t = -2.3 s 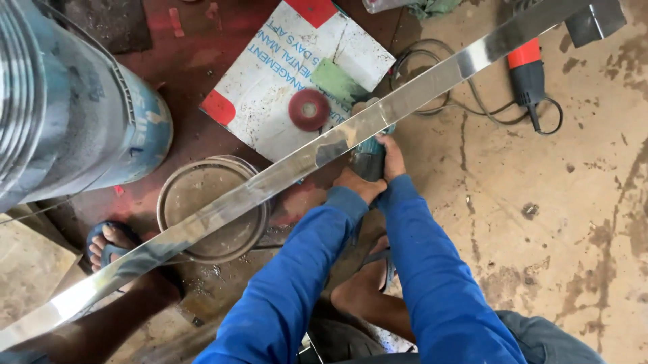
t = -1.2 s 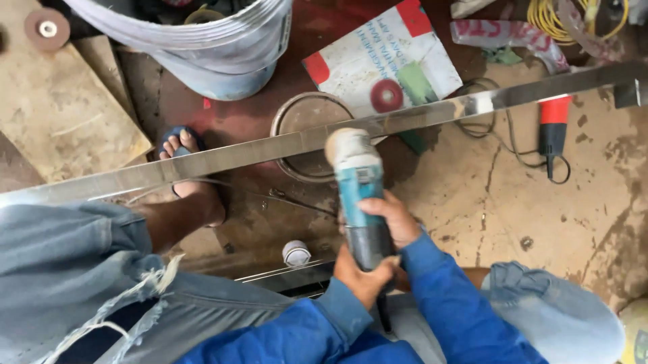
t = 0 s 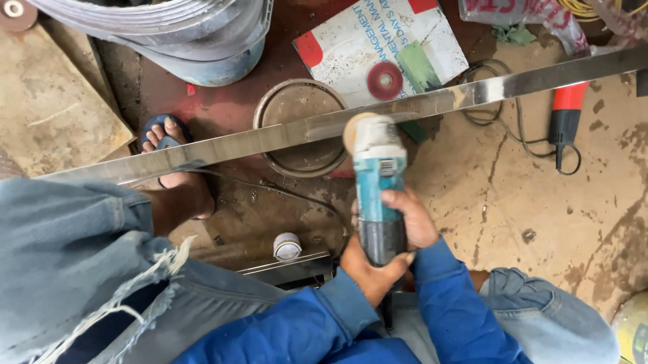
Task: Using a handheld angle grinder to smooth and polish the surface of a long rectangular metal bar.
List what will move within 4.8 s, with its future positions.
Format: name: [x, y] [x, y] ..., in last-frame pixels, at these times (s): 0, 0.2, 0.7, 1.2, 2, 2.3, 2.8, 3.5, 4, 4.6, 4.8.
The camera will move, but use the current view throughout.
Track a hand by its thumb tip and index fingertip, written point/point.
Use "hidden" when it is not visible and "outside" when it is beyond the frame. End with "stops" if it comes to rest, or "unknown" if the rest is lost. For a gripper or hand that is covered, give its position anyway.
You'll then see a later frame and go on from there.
teal angle grinder: [380, 189] [400, 182] [329, 192] [398, 177] [335, 190] [344, 188] [413, 156] [362, 189] [342, 198] [333, 203] [356, 198]
left hand: [409, 255]/[381, 229] [418, 250]/[397, 222] [374, 249]/[352, 236] [424, 242]/[402, 216] [382, 243]/[356, 233] [389, 246]/[362, 232] [437, 217]/[411, 203] [399, 250]/[370, 232] [391, 253]/[370, 246] [379, 257]/[361, 243] [393, 257]/[371, 239]
right hand: [381, 195]/[359, 193] [405, 185]/[378, 182] [326, 200]/[316, 201] [401, 181]/[376, 185] [311, 200]/[314, 192] [321, 196]/[325, 187] [417, 152]/[387, 150] [350, 203]/[343, 186] [331, 224]/[324, 205] [334, 222]/[318, 219] [358, 216]/[338, 210]

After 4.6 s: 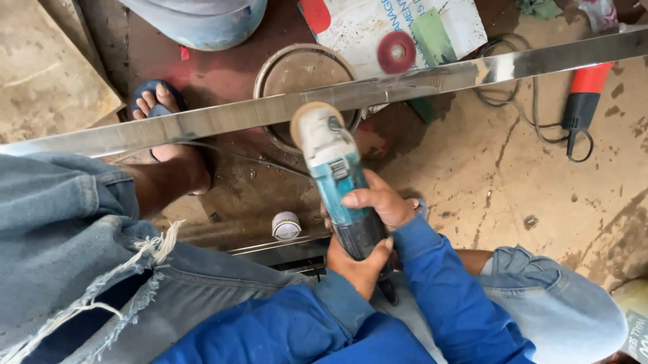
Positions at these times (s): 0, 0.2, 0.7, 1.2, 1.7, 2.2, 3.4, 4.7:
teal angle grinder: [340, 182] [365, 178] [431, 156] [379, 173] [430, 153] [423, 146] [418, 151] [336, 160]
left hand: [386, 240]/[366, 224] [400, 241]/[377, 221] [461, 222]/[429, 204] [419, 232]/[393, 215] [458, 218]/[422, 203] [457, 210]/[421, 195] [426, 223]/[414, 197] [386, 221]/[360, 213]
right hand: [343, 202]/[325, 199] [369, 197]/[346, 190] [437, 164]/[399, 151] [367, 188]/[360, 171] [441, 161]/[400, 148] [428, 146]/[395, 144] [428, 157]/[391, 145] [318, 171]/[318, 164]

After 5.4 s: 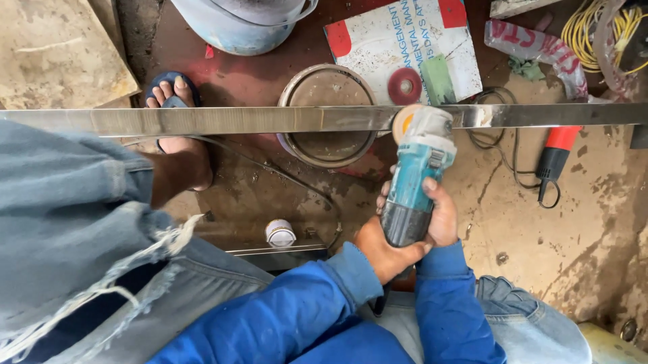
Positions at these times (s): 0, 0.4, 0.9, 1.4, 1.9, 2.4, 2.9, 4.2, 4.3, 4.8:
teal angle grinder: [415, 176] [349, 190] [411, 184] [356, 192] [401, 193] [348, 193] [363, 193] [377, 185] [398, 181] [351, 187]
left hand: [428, 236]/[400, 221] [385, 249]/[365, 236] [418, 249]/[405, 227] [387, 253]/[368, 236] [417, 253]/[389, 247] [382, 260]/[346, 229] [387, 261]/[347, 231] [399, 254]/[361, 223] [421, 243]/[384, 213] [389, 244]/[348, 217]
right hand: [426, 182]/[390, 168] [353, 202]/[332, 199] [421, 191]/[387, 178] [356, 205]/[338, 201] [401, 200]/[379, 194] [355, 211]/[330, 203] [373, 206]/[343, 197] [386, 197]/[354, 182] [410, 192]/[374, 174] [347, 202]/[342, 184]

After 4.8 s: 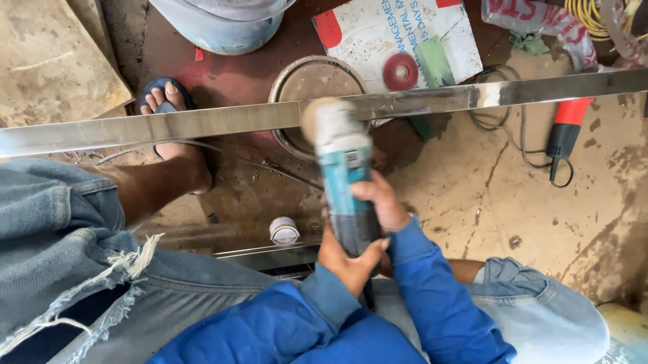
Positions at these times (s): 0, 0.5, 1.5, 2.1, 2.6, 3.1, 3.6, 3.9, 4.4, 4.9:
teal angle grinder: [344, 178] [331, 178] [353, 176] [332, 182] [358, 167] [327, 173] [329, 167] [394, 159] [368, 174] [364, 177]
left hand: [387, 233]/[346, 209] [379, 232]/[343, 213] [382, 241]/[352, 212] [373, 247]/[333, 227] [384, 234]/[347, 211] [370, 231]/[337, 218] [367, 231]/[345, 212] [414, 229]/[385, 205] [391, 244]/[365, 223] [385, 248]/[356, 224]
right hand: [338, 194]/[334, 176] [328, 199]/[319, 179] [349, 187]/[331, 182] [333, 198]/[310, 193] [353, 174]/[340, 167] [313, 186]/[311, 176] [312, 184]/[315, 168] [380, 164]/[372, 162] [359, 189]/[360, 176] [354, 192]/[356, 180]

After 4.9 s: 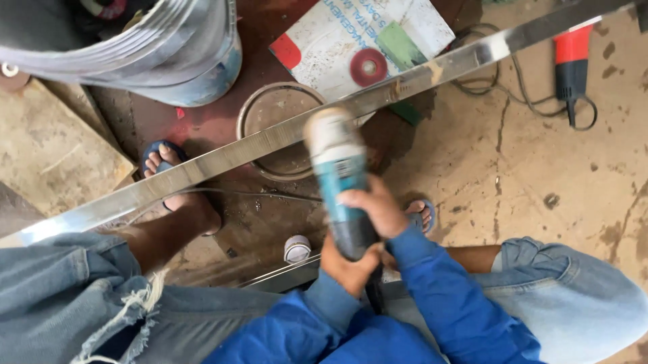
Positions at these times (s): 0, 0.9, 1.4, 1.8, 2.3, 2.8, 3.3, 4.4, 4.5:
teal angle grinder: [341, 183] [405, 140] [395, 140] [340, 170] [364, 164] [354, 178] [328, 189] [342, 180] [332, 186]
left hand: [384, 246]/[352, 228] [420, 204]/[391, 196] [427, 206]/[396, 184] [386, 232]/[360, 220] [404, 224]/[380, 209] [397, 234]/[355, 213] [373, 247]/[339, 227] [379, 240]/[345, 218] [376, 243]/[339, 220]
right hand: [327, 202]/[330, 189] [403, 130]/[380, 141] [369, 141]/[376, 141] [319, 188]/[323, 174] [337, 181]/[343, 168] [330, 195]/[333, 181] [328, 198]/[317, 195] [347, 185]/[330, 182] [336, 193]/[320, 187]

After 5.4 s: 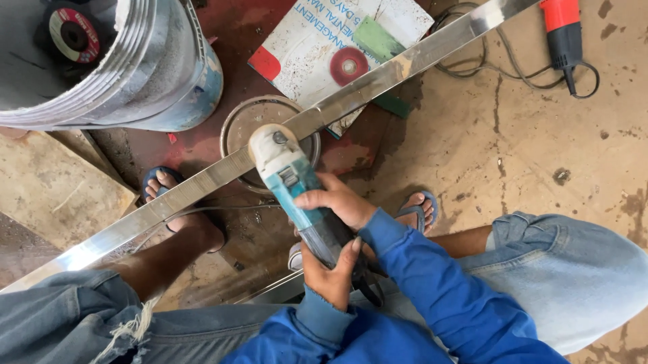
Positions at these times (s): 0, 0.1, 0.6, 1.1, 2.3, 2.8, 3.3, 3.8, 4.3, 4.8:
teal angle grinder: [300, 196] [310, 189] [284, 208] [297, 205] [318, 203] [313, 199] [300, 206] [320, 196] [301, 203] [284, 200]
left hand: [356, 242]/[327, 225] [361, 243]/[331, 224] [339, 245]/[320, 239] [351, 247]/[329, 232] [364, 254]/[342, 240] [357, 248]/[329, 228] [350, 249]/[328, 237] [366, 241]/[342, 231] [351, 246]/[328, 233] [335, 241]/[320, 232]
right hand: [296, 203]/[288, 198] [308, 199]/[302, 195] [275, 214]/[271, 208] [290, 214]/[287, 207] [309, 209]/[307, 209] [301, 203]/[294, 208] [288, 209]/[286, 216] [310, 195]/[304, 204] [287, 207]/[284, 204] [270, 203]/[271, 205]

